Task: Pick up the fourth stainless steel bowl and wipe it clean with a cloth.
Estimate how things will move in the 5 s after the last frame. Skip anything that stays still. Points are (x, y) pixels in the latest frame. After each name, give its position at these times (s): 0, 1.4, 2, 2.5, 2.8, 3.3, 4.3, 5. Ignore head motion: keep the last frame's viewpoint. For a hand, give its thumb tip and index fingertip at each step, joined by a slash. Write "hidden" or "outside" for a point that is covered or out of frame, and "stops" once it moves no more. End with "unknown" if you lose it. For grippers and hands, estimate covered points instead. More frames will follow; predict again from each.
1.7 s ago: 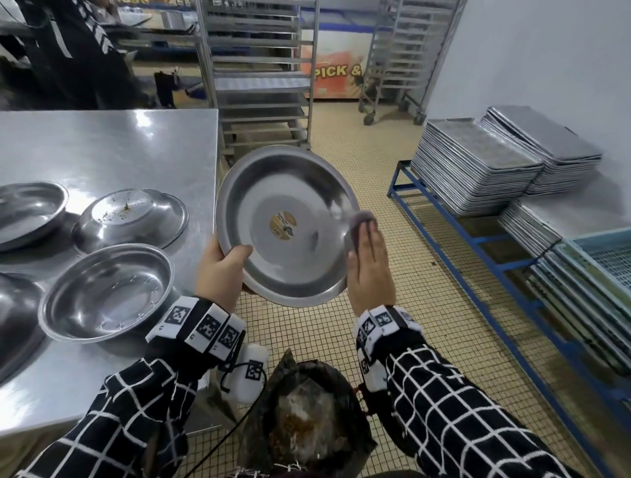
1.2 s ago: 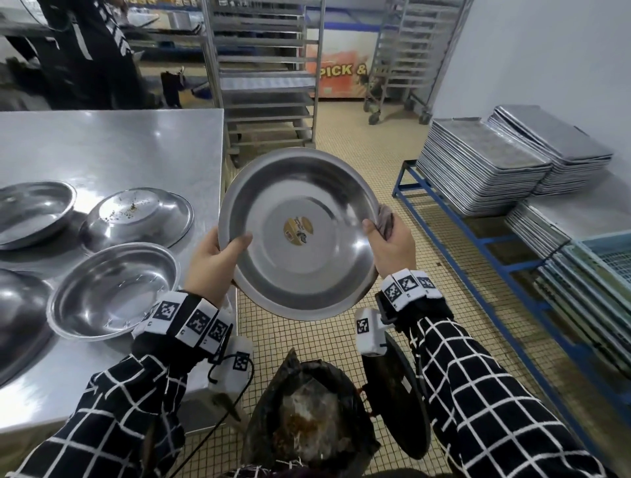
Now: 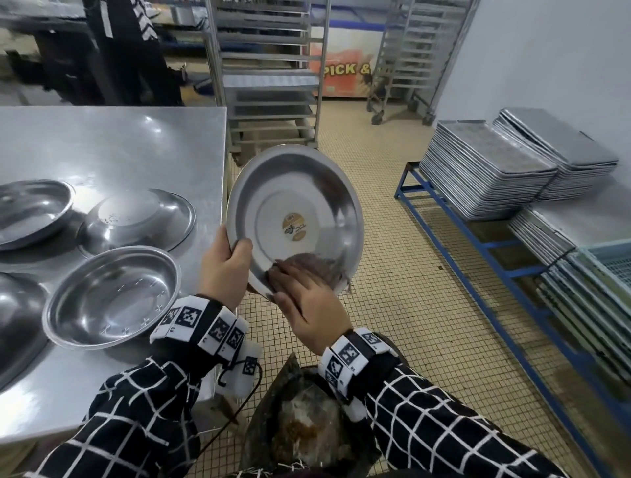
large steel bowl with sticker: (295, 223) (302, 244) (294, 210) (277, 234) (292, 233) (282, 222) (299, 247) (266, 228)
grey-brown cloth: (314, 270) (379, 233) (366, 252) (321, 252) (303, 263) (305, 263) (370, 265) (336, 252)
left hand: (246, 239)/(253, 229) (246, 251)/(253, 239) (294, 274)/(286, 260) (239, 251)/(240, 238) (246, 239)/(251, 228) (242, 237)/(240, 217) (259, 261)/(255, 240) (233, 247)/(229, 228)
right hand: (277, 292)/(272, 272) (363, 231)/(365, 238) (352, 242)/(350, 242) (304, 266)/(306, 248) (283, 303)/(281, 274) (289, 292)/(283, 278) (356, 261)/(354, 267) (316, 257)/(314, 247)

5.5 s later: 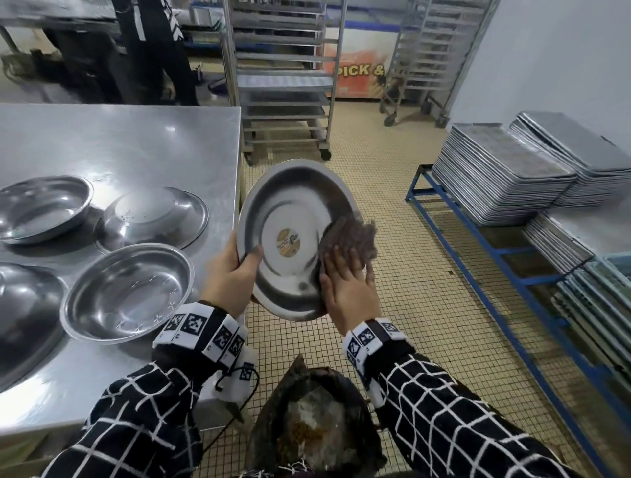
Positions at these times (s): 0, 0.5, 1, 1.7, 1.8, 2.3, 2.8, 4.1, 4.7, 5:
large steel bowl with sticker: (298, 239) (294, 221) (311, 242) (315, 235) (318, 251) (323, 229) (326, 242) (325, 222) (314, 221) (324, 215)
grey-brown cloth: (348, 239) (335, 254) (383, 241) (396, 242) (400, 230) (405, 247) (417, 227) (397, 254) (401, 241) (400, 250)
left hand: (258, 247)/(260, 226) (258, 242)/(255, 221) (267, 258)/(271, 237) (269, 258)/(275, 249) (266, 253)/(277, 261) (279, 251)/(283, 254) (264, 238)/(281, 248) (296, 246)/(294, 246) (273, 243)/(292, 254) (287, 242)/(299, 255)
right hand: (324, 274)/(328, 250) (319, 286)/(324, 260) (373, 240)/(371, 241) (383, 232)/(384, 241) (385, 226)/(386, 235) (395, 238)/(392, 248) (406, 221)/(402, 233) (390, 238)/(388, 249) (390, 229)/(385, 238) (386, 237)/(386, 247)

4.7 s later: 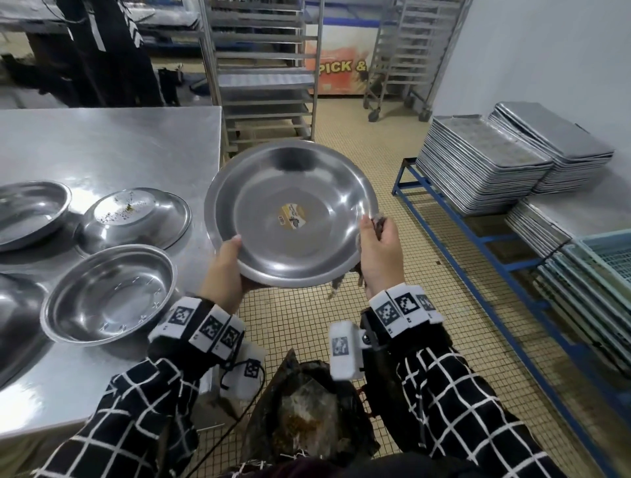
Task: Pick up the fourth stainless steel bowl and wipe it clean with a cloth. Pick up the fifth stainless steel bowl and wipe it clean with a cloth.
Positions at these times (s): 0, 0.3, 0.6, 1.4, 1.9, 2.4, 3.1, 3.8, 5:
large steel bowl with sticker: (291, 213) (301, 207) (281, 235) (272, 218) (251, 204) (170, 218) outside outside outside
grey-brown cloth: (376, 229) (375, 238) (371, 223) (360, 218) (316, 249) (239, 273) outside outside hidden
left hand: (251, 236)/(271, 247) (264, 234)/(279, 247) (216, 232)/(245, 232) (200, 212)/(231, 215) (222, 245)/(246, 256) (124, 284)/(129, 270) outside outside outside
right hand: (364, 217)/(360, 227) (361, 225)/(362, 235) (355, 216)/(355, 227) (342, 211)/(342, 220) (308, 224)/(311, 231) (225, 247)/(233, 250) outside outside outside

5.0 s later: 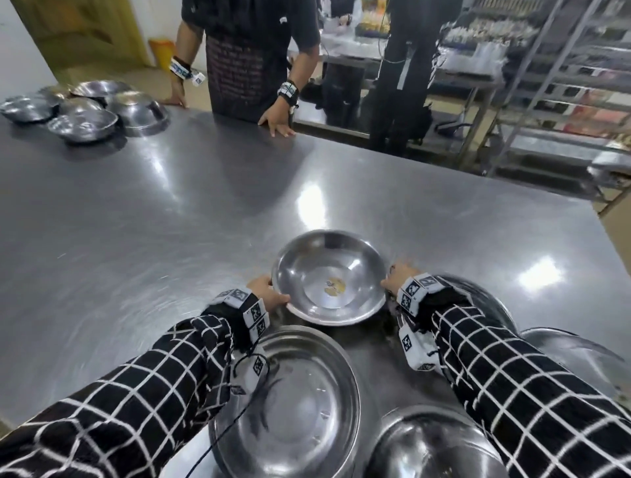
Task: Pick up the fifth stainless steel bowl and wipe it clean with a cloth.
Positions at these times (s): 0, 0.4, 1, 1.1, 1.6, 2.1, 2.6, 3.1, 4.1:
smaller steel bowl: (582, 360) (582, 360) (582, 360) (582, 360) (599, 408) (584, 399) (606, 400) outside outside
grey-brown cloth: hidden (399, 272) (613, 350) outside outside outside outside outside hidden
left hand: (288, 296)/(281, 287) (289, 283)/(277, 270) (498, 336)/(490, 318) (548, 357)/(534, 335) (574, 384)/(558, 376) (578, 396)/(519, 378) outside/(553, 358) outside outside
right hand: (383, 282)/(389, 283) (388, 274)/(401, 261) (622, 351)/(629, 323) outside outside outside outside outside unknown

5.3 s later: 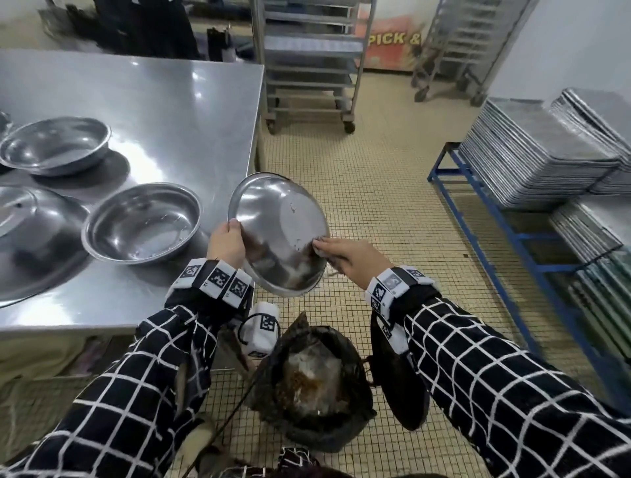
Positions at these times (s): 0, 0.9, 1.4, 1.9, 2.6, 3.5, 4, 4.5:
smaller steel bowl: (279, 234) (285, 208) (311, 212) (319, 216) (321, 212) (329, 255) (324, 247) (330, 253)
grey-brown cloth: (326, 253) (345, 248) (363, 215) (338, 181) (341, 190) (341, 198) (347, 199) (390, 245)
left hand: (231, 219)/(245, 230) (247, 192)/(263, 200) (267, 187)/(283, 193) (274, 193)/(288, 199) (280, 191)/(293, 197) (301, 209)/(305, 223) (296, 204)/(301, 220) (296, 210)/(298, 225)
right hand: (330, 259)/(315, 242) (349, 244)/(349, 224) (367, 202)/(370, 185) (324, 195)/(328, 168) (327, 211)/(336, 181) (341, 213)/(343, 196) (339, 217)/(338, 206) (397, 245)/(394, 244)

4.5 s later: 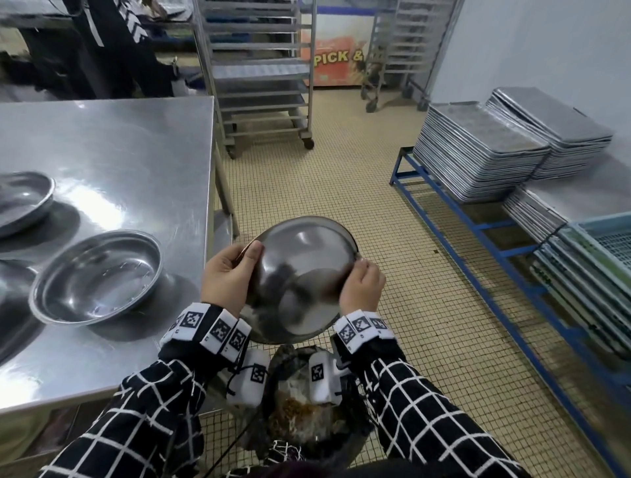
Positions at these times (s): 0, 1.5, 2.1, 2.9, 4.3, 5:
smaller steel bowl: (298, 279) (291, 291) (290, 289) (312, 310) (293, 285) (302, 290)
grey-brown cloth: (356, 260) (346, 260) (332, 241) (354, 257) (321, 230) (372, 262)
left hand: (257, 243)/(261, 257) (245, 251)/(252, 273) (255, 245)/(261, 262) (278, 276)/(281, 272) (275, 243)/(275, 258) (257, 262)/(255, 262)
right hand: (362, 260)/(360, 259) (352, 259)/(351, 254) (331, 241)/(332, 238) (350, 256)/(351, 263) (310, 248)/(314, 233) (364, 253)/(361, 253)

